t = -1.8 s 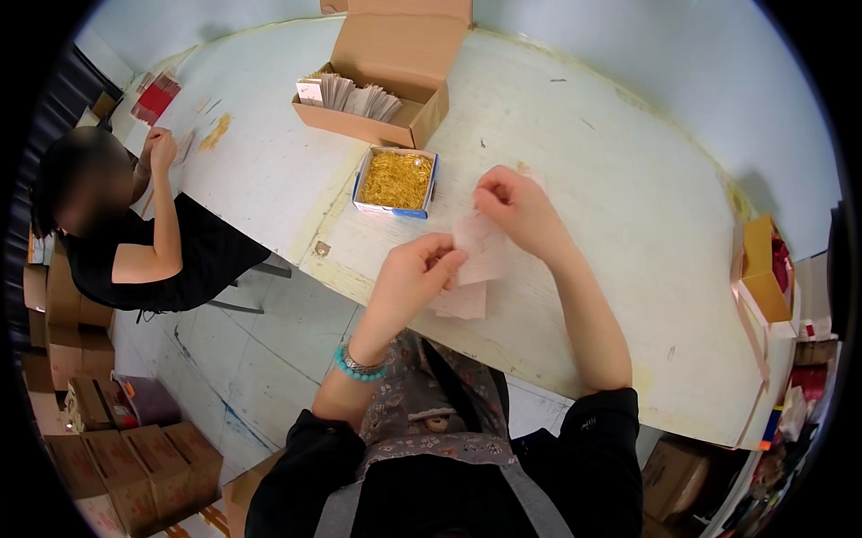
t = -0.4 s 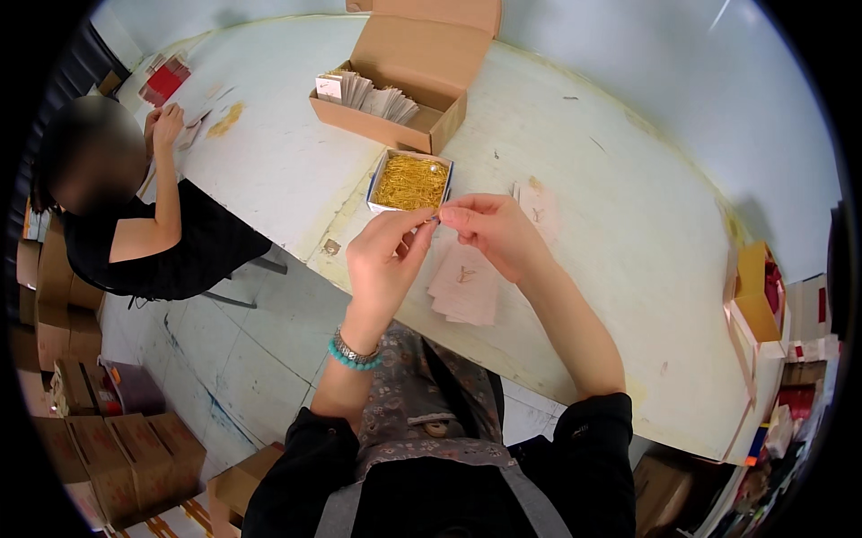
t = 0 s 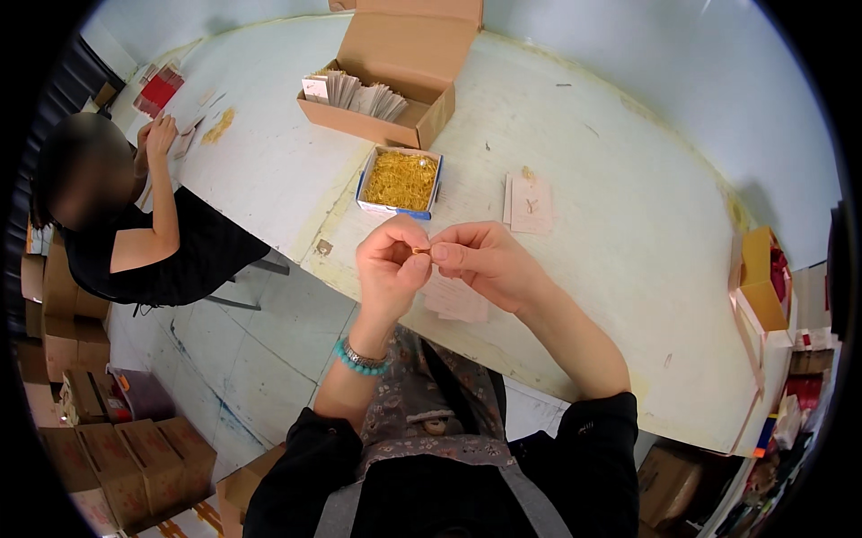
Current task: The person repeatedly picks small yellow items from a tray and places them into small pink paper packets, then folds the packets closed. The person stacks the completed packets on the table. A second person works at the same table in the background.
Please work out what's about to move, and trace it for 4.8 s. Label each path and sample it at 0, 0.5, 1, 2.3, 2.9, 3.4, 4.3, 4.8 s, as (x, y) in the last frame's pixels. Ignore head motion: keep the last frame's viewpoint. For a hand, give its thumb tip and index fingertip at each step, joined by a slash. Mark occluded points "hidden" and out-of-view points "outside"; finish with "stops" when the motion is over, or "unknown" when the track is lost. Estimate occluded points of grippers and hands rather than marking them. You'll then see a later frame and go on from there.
pink paper tag: (454, 293) (454, 293) (454, 293) (454, 293) (444, 255) (465, 254) (526, 204) (526, 204)
small gold safety pin: (423, 250) (425, 250) (426, 252) (448, 239) (463, 231) (474, 215) hidden hidden
left hand: (429, 251)/(419, 246) (427, 252)/(422, 240) (424, 248)/(414, 252) (440, 242)/(439, 244) (437, 259)/(414, 263) (456, 274)/(435, 275) (416, 269)/(414, 261) (406, 249)/(404, 240)
right hand: (438, 248)/(428, 259) (439, 248)/(427, 260) (428, 260)/(424, 268) (455, 234)/(454, 229) (469, 235)/(469, 241) (479, 204)/(476, 205) (412, 184)/(415, 182) (423, 181)/(418, 173)

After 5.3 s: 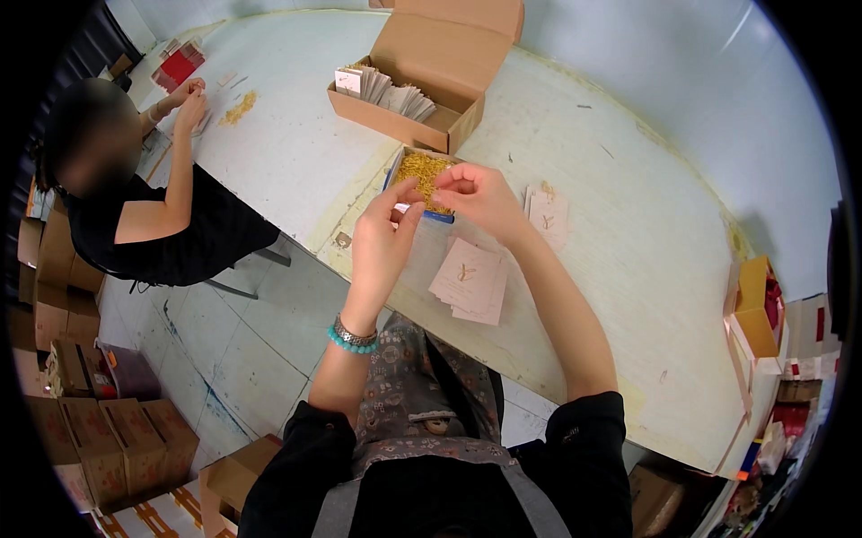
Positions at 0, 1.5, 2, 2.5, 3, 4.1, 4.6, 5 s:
pink paper tag: (465, 272) (465, 272) (465, 272) (472, 272) (468, 265) (548, 217) stops
small gold safety pin: (428, 198) (440, 243) (457, 240) (487, 236) (474, 239) hidden hidden hidden
left hand: (420, 207)/(416, 194) (437, 246)/(439, 241) (454, 236)/(447, 236) (460, 271)/(440, 266) (459, 268)/(428, 273) (462, 272)/(463, 266) (433, 274)/(434, 269) (437, 222)/(434, 212)
right hand: (434, 195)/(437, 188) (449, 242)/(468, 238) (464, 244)/(460, 228) (493, 230)/(497, 236) (477, 241)/(491, 251) (549, 186)/(553, 183) (435, 183)/(436, 184) (447, 201)/(440, 199)

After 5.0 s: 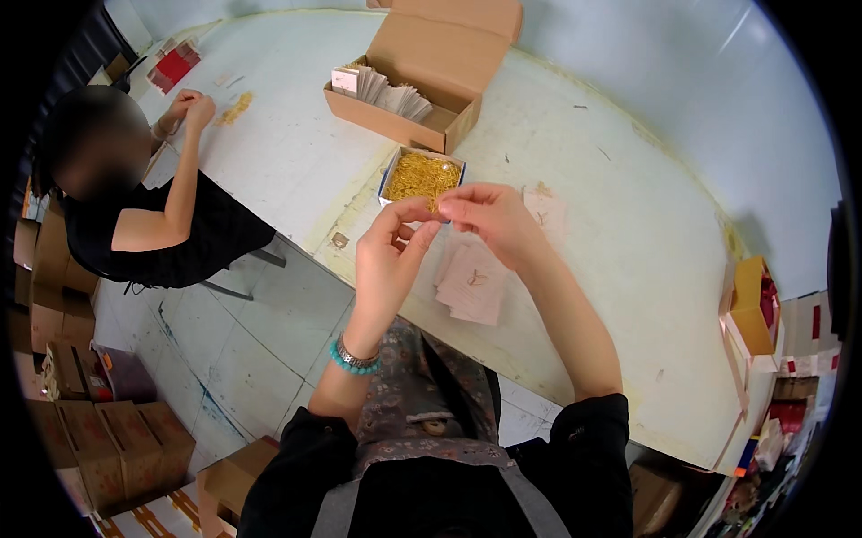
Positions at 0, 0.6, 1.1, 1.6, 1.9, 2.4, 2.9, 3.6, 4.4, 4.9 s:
pink paper tag: (475, 278) (475, 278) (475, 278) (475, 278) (477, 274) (471, 264) (482, 262) (549, 219) stops
small gold safety pin: (435, 207) (455, 247) (452, 249) (473, 239) (487, 238) (482, 242) (489, 238) (542, 190) hidden hidden
left hand: (434, 223)/(431, 213) (452, 252)/(450, 240) (445, 249)/(452, 242) (472, 252)/(471, 246) (459, 275)/(443, 265) (447, 260)/(434, 257) (459, 263)/(453, 256) (457, 268)/(456, 261) (440, 266)/(437, 261) (416, 225)/(413, 220)
right hand: (444, 202)/(437, 200) (472, 242)/(455, 250) (462, 251)/(448, 253) (484, 239)/(483, 235) (493, 240)/(491, 236) (488, 244)/(494, 239) (493, 233)/(500, 231) (546, 189)/(552, 186) (420, 196)/(421, 195) (436, 185)/(431, 181)

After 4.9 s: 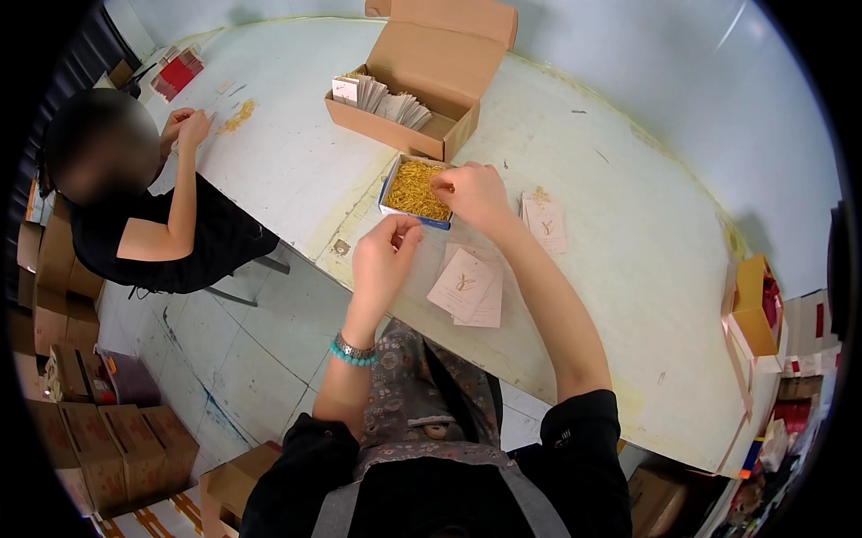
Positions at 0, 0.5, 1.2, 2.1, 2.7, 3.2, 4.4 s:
pink paper tag: (461, 282) (461, 282) (461, 282) (461, 282) (461, 282) (459, 279) (545, 223)
small gold safety pin: hidden (438, 210) (451, 246) (447, 246) (445, 237) (477, 255) hidden
left hand: (417, 231)/(414, 227) (433, 215)/(437, 204) (446, 251)/(440, 248) (434, 247)/(445, 249) (436, 240)/(444, 241) (455, 273)/(440, 280) (448, 276)/(451, 279)
right hand: (436, 192)/(432, 187) (442, 212)/(444, 202) (457, 242)/(469, 235) (461, 247)/(466, 245) (458, 241)/(456, 235) (485, 254)/(489, 257) (539, 184)/(542, 177)

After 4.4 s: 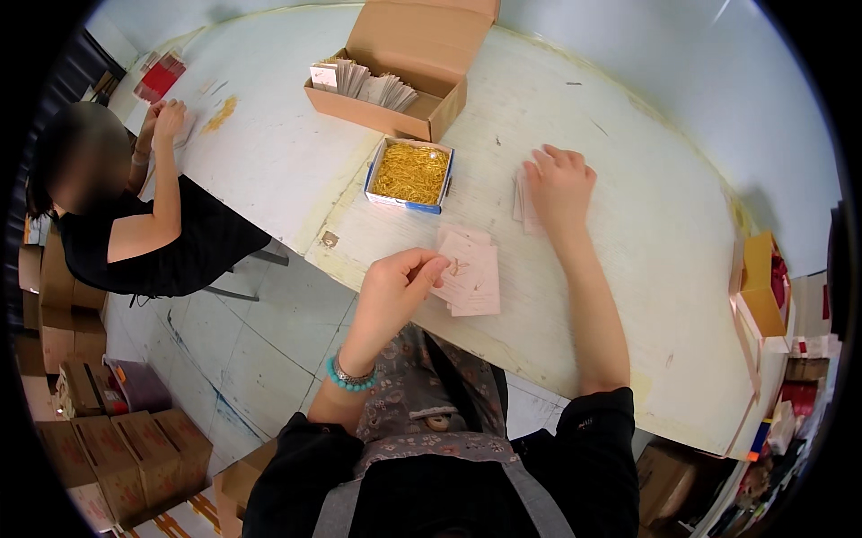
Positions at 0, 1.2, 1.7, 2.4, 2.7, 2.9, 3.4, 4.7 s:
pink paper tag: (457, 266) (457, 266) (457, 266) (456, 265) (467, 259) (485, 249) (544, 203) (544, 203)
small gold safety pin: hidden (441, 231) (437, 230) (470, 239) (479, 230) (483, 213) hidden hidden
left hand: (440, 264)/(444, 266) (431, 240)/(433, 230) (430, 236)/(430, 231) (446, 255)/(433, 254) (453, 260)/(440, 257) (469, 268)/(464, 266) (442, 269)/(441, 265) (423, 213)/(419, 194)
right hand: (534, 161)/(537, 153) (445, 229)/(446, 237) (446, 232)/(443, 228) (477, 245)/(483, 247) (481, 228)/(486, 232) (489, 205)/(487, 208) (463, 176)/(464, 168) (443, 202)/(447, 212)

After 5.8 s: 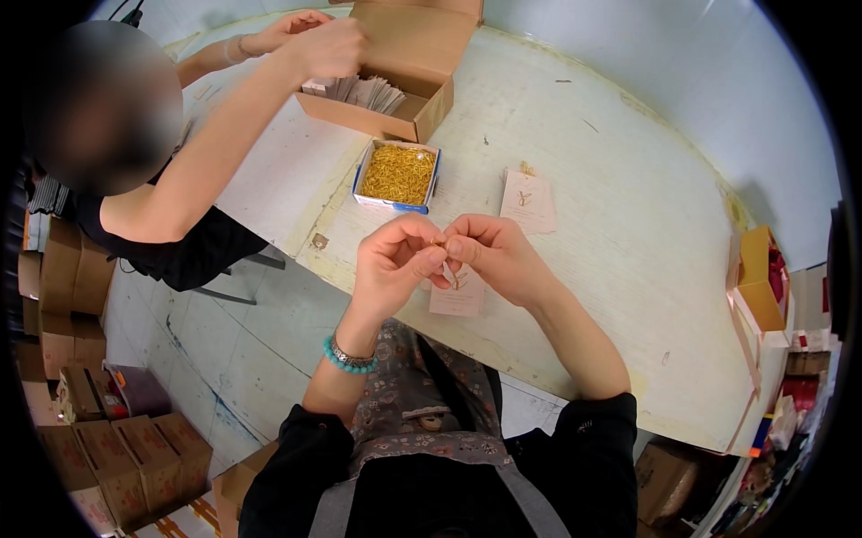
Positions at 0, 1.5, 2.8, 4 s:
pink paper tag: (455, 285) (455, 285) (441, 268) (439, 265)
small gold safety pin: (443, 246) (459, 249) (460, 241) (461, 241)
left hand: (441, 249)/(440, 244) (449, 239)/(462, 236) (431, 257)/(413, 239) (433, 248)/(422, 247)
right hand: (447, 245)/(441, 253) (469, 252)/(462, 244) (467, 249)/(471, 253) (467, 247)/(474, 253)

